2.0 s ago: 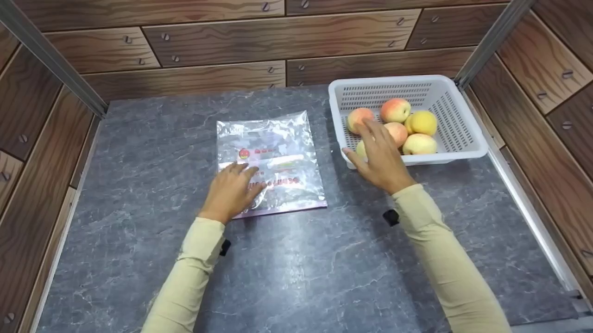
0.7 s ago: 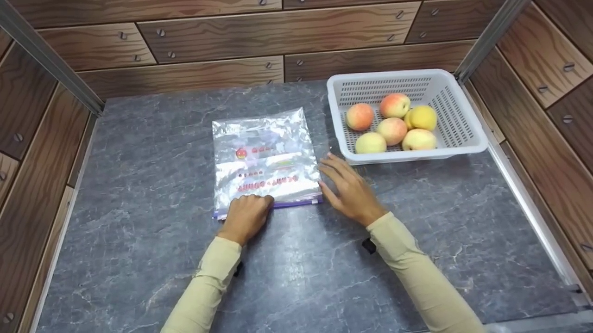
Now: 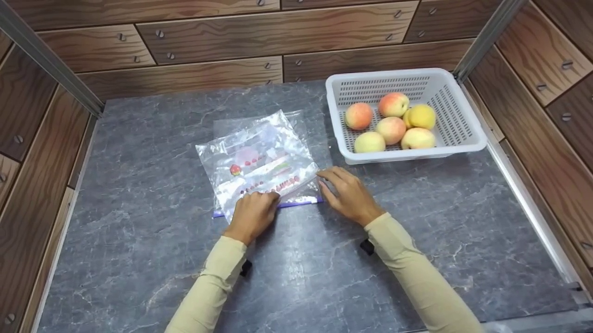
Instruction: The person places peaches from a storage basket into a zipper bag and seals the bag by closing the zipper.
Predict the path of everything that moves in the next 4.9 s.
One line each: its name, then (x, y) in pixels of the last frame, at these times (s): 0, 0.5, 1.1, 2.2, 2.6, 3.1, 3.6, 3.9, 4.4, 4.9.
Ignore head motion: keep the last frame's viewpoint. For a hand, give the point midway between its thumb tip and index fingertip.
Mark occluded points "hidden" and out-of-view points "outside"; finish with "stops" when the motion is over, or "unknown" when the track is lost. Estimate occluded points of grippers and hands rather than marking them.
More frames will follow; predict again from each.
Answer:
clear zipper bag with pink seal and red print: (259, 168) (256, 185) (260, 205) (263, 206) (269, 207) (274, 207) (279, 206) (279, 212) (277, 209) (274, 210)
left hand: (287, 205) (300, 200) (312, 197) (311, 197) (301, 197) (278, 197) (269, 200) (288, 197) (296, 197) (297, 200)
right hand: (326, 183) (325, 185) (314, 189) (312, 191) (316, 191) (330, 186) (339, 184) (332, 188) (352, 160) (386, 109)

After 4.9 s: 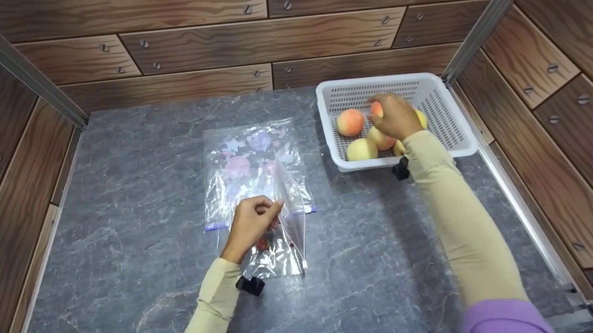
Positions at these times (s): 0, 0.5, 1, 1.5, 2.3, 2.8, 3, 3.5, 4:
pink and yellow peach: (381, 137) (380, 135) (380, 135) (383, 127) (329, 128) (287, 182) (286, 190) (297, 191) (297, 201)
right hand: (377, 116) (379, 132) (379, 142) (382, 132) (342, 130) (306, 176) (303, 185) (311, 189) (305, 201)

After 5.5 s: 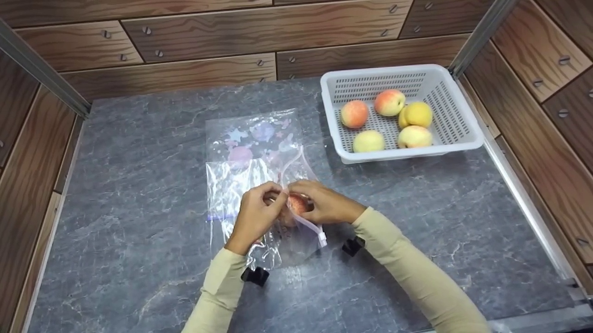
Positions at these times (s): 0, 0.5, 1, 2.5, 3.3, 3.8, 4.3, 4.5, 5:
pink and yellow peach: (294, 207) (287, 217) stops
pale yellow peach with red blush: (369, 142) (369, 142) (369, 142) (364, 128) (315, 170) (306, 183) stops
right hand: (300, 207) (340, 134) (363, 130) (365, 122) (324, 166) (312, 184) (306, 189) stops

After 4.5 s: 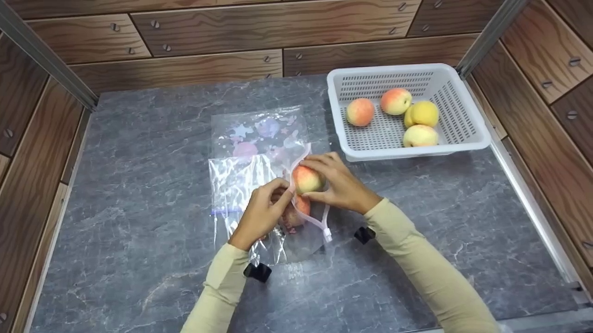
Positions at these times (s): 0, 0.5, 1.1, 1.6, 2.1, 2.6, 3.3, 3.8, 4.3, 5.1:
red-orange peach: (360, 112) (360, 112) (360, 112) (360, 112) (360, 112) (360, 112) (360, 112) (360, 112) (358, 111) (364, 96)
right hand: (311, 184) (314, 185) (311, 192) (304, 192) (304, 193) (306, 194) (359, 92) (363, 97) (360, 115) (367, 102)

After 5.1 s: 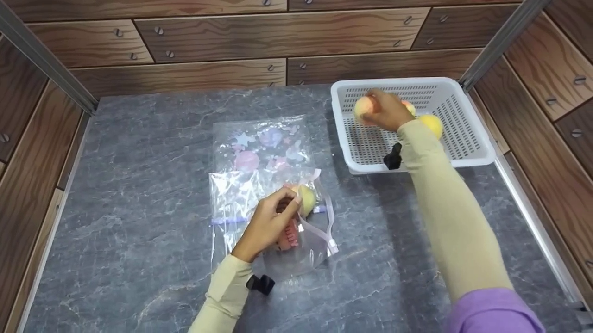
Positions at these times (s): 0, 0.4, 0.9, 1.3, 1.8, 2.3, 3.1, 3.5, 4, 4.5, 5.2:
red-orange peach: (369, 109) (361, 104) (339, 149) (324, 185) (320, 208) (321, 216) (312, 230) (310, 231) (309, 231) (309, 231) (305, 226)
right hand: (371, 114) (368, 108) (353, 146) (340, 180) (331, 202) (330, 211) (323, 224) (322, 225) (324, 212) (334, 219) (331, 234)

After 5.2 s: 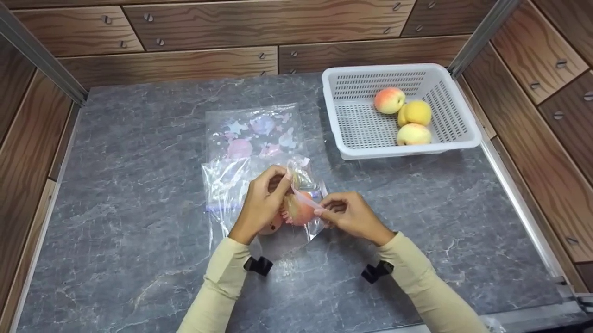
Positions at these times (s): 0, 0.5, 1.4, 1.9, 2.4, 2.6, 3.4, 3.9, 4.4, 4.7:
clear zipper bag with pink seal and red print: (265, 207) (279, 212) (285, 187) (281, 171) (284, 168) (284, 168) (288, 168) (287, 168) (287, 168) (283, 167)
pink and yellow peach: (268, 222) (263, 225) (281, 223) (294, 199) (302, 194) (304, 192) (308, 192) (305, 193) (308, 193) (311, 194)
pale yellow peach with red blush: (295, 181) hidden hidden (253, 191) (261, 191) (262, 192) (264, 193) (263, 194) (268, 198) hidden
red-orange peach: (298, 208) (289, 200) (278, 188) (271, 185) (278, 184) (280, 182) (282, 180) (281, 180) (285, 184) hidden
left hand: (302, 181) (290, 169) (271, 163) (245, 136) (246, 132) (242, 136) (230, 144) (231, 146) (330, 127) (367, 139)
right hand: (324, 216) (327, 190) (326, 162) (332, 153) (343, 146) (349, 143) (364, 134) (369, 135) stops

